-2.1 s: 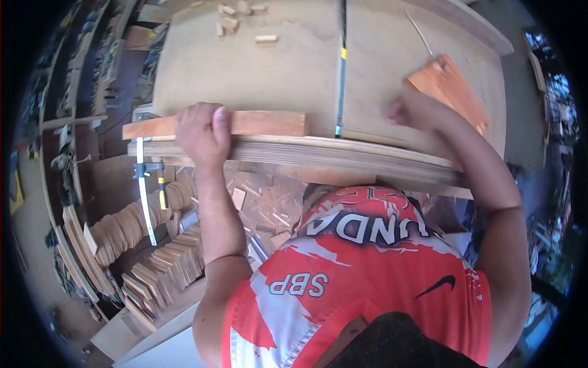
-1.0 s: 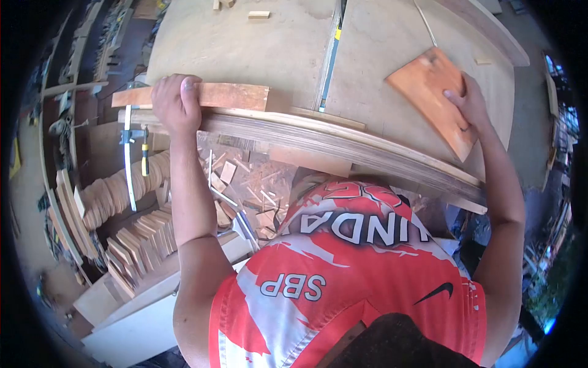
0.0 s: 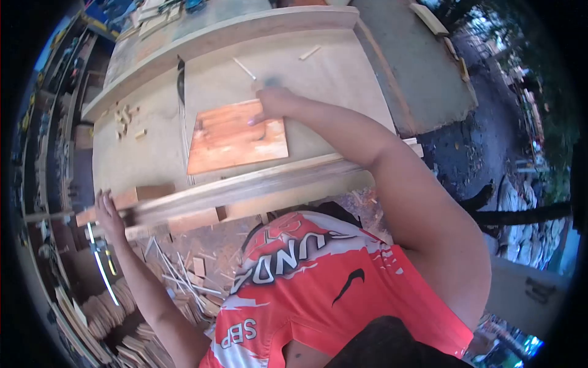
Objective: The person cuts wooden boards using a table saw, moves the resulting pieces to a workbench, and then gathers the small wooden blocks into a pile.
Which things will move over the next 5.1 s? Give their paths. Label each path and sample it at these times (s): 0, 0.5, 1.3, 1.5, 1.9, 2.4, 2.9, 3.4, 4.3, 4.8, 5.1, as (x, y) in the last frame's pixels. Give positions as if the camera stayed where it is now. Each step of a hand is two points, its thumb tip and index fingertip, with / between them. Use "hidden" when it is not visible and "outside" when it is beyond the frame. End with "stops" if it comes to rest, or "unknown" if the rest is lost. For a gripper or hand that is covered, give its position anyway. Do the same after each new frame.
orange wooden board: (237, 136) (236, 143) (298, 97) (299, 109) (300, 103) (294, 129) stops
long knotty wooden strip: hidden hidden hidden hidden hidden hidden (124, 168) (124, 168) (119, 162) (102, 186) (88, 250)
left hand: (104, 195)/(109, 189) (215, 273)/(206, 270) (278, 318)/(273, 313) (276, 333)/(279, 324) (255, 309)/(257, 307) (208, 313)/(209, 312) (175, 309)/(178, 307) (183, 327)/(185, 326) (148, 295)/(151, 295) (154, 305)/(157, 304) (125, 297)/(127, 294)
right hand: (257, 120)/(265, 95) (254, 120)/(265, 107) (322, 96)/(327, 62) (330, 110)/(332, 78) (330, 108)/(342, 87) (185, 145)/(184, 122) (146, 305)/(144, 300) (139, 271)/(142, 268) (118, 173)/(125, 168) (107, 190)/(108, 187) (99, 245)/(98, 248)

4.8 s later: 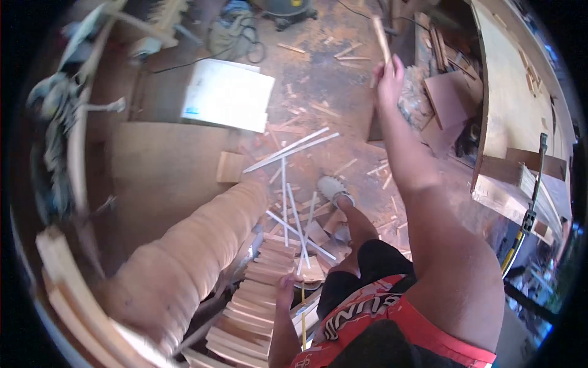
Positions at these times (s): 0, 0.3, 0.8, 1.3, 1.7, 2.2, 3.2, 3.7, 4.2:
long knotty wooden strip: (383, 44) (271, 140) (285, 315) (434, 355) (528, 320) (559, 265) (572, 224) (571, 225) (570, 217)
left hand: (292, 277)/(293, 273) (295, 281)/(292, 271) (268, 309)/(254, 289) (416, 367)/(418, 361) (524, 329)/(535, 317) unknown
right hand: (389, 62)/(385, 57) (315, 150)/(302, 154) (324, 300)/(309, 283) (450, 331)/(438, 329) (528, 314)/(528, 305) (557, 273)/(560, 266) unknown

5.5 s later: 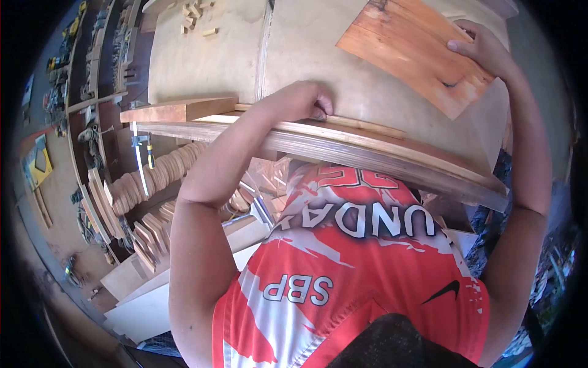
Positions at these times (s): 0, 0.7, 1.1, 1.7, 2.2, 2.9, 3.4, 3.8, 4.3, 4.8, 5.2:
orange wooden board: (418, 51) (346, 63) (336, 74) (344, 78) (343, 82) (337, 81) (340, 76) (354, 49) (364, 25) (353, 48) (346, 52)
short pale wooden strip: (246, 108) (278, 113) (269, 116) (275, 114) (279, 110) (279, 114) hidden hidden hidden hidden hidden
left hand: (322, 116)/(327, 111) (269, 105)/(275, 99) (254, 94)/(245, 79) (265, 98)/(271, 83) (269, 100)/(273, 84) (266, 102)/(265, 91) (299, 153)/(288, 123) (276, 193)/(274, 177) (260, 88)/(259, 84) (268, 87)/(268, 83) (320, 173)/(319, 170)
right hand: (450, 42)/(449, 28) (369, 45)/(366, 28) (317, 56)/(320, 23) (344, 55)/(355, 35) (432, 98)/(433, 98) (390, 97)/(393, 93) (333, 72)/(336, 34) (347, 56)/(355, 22) (367, 42)/(373, 26) (347, 54)/(365, 17) (346, 65)/(362, 23)

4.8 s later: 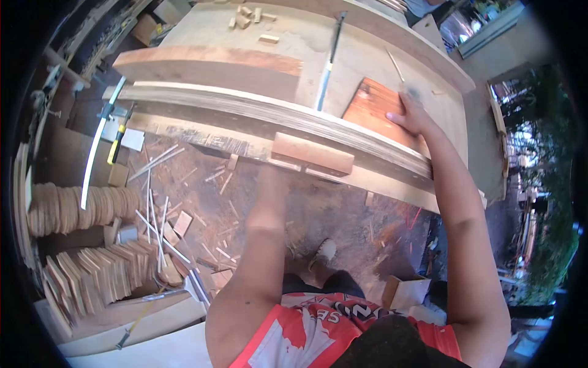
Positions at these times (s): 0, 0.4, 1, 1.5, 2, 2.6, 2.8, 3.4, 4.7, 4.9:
orange wooden board: (381, 112) (386, 115) (389, 116) (389, 110) (386, 97) (387, 113) (390, 116) (388, 116) (435, 115) (435, 115)
plywood crosscut sled with clamped stop block: (335, 78) (335, 78) (361, 80) (372, 76) (360, 67) (363, 84) (363, 77) stops
left hand: (274, 133)/(273, 128) (387, 206)/(385, 204) (425, 140)/(418, 144) (421, 141)/(413, 144) (412, 133)/(404, 131) (420, 167)/(412, 163) (281, 197)/(283, 198) (216, 175)/(216, 175) (205, 61)/(175, 48) (204, 62)/(174, 46)
right hand: (387, 114)/(401, 91) (391, 121)/(402, 94) (396, 124)/(406, 94) (395, 122)/(409, 91) (395, 109)/(401, 85) (395, 117)/(402, 94) (398, 122)/(405, 97) (394, 106)/(400, 90) (324, 98)/(318, 101) (293, 91)/(291, 94)

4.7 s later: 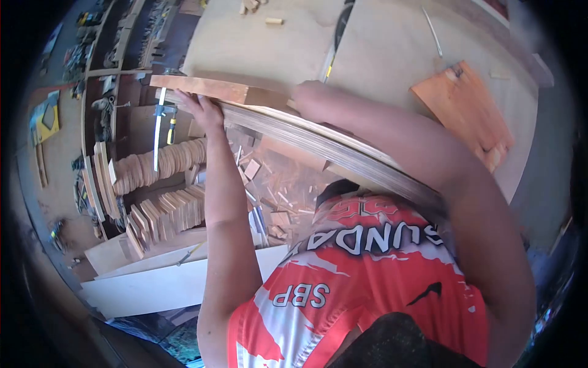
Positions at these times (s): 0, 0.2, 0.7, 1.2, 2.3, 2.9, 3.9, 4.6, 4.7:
orange wooden board: (464, 112) (464, 112) (464, 112) (464, 112) (464, 112) (460, 115) (393, 101) (385, 104) (387, 99)
short pale wooden strip: hidden hidden (325, 115) (317, 118) (308, 113) (308, 113) (308, 113) hidden hidden
right hand: (297, 106)/(300, 105) (283, 92)/(288, 91) (283, 23)/(306, 18) (335, 121)/(332, 119) (366, 132)/(373, 133) (479, 110)/(492, 90) (399, 100)/(412, 63) (395, 105)/(412, 67) (396, 99)/(415, 65)

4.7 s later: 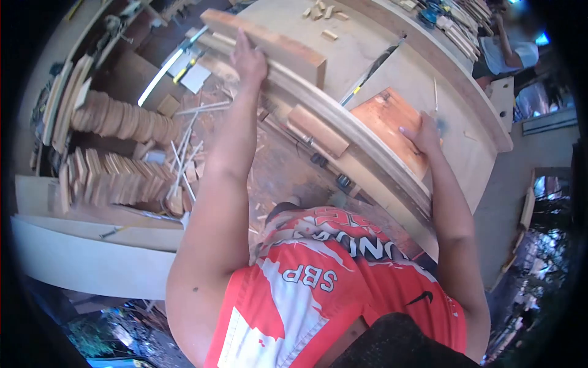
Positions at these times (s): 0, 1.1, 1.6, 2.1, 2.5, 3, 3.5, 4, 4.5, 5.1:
orange wooden board: (393, 127) (396, 121) (401, 127) (404, 136) (404, 127) (402, 122) (398, 128) (396, 128) (399, 130) (441, 161)
plywood crosscut sled with clamped stop block: (377, 87) (377, 87) (408, 103) (404, 106) (400, 99) (391, 89) (383, 96) (376, 85) stops
left hand: (258, 44)/(239, 28) (282, 109)/(288, 109) (405, 151)/(402, 152) (401, 159)/(398, 159) (400, 157)/(396, 155) (401, 160)/(396, 155) (393, 174)/(388, 170) (273, 116)/(284, 112) (208, 55)/(205, 48) (283, 22)/(276, 33)
right hand: (401, 128)/(421, 110) (403, 127)/(425, 115) (404, 133)/(424, 118) (406, 138)/(430, 123) (408, 133)/(432, 118) (408, 133)/(430, 119) (406, 136)/(423, 115) (408, 138)/(425, 115) (410, 117)/(423, 117) (458, 157)/(461, 160)

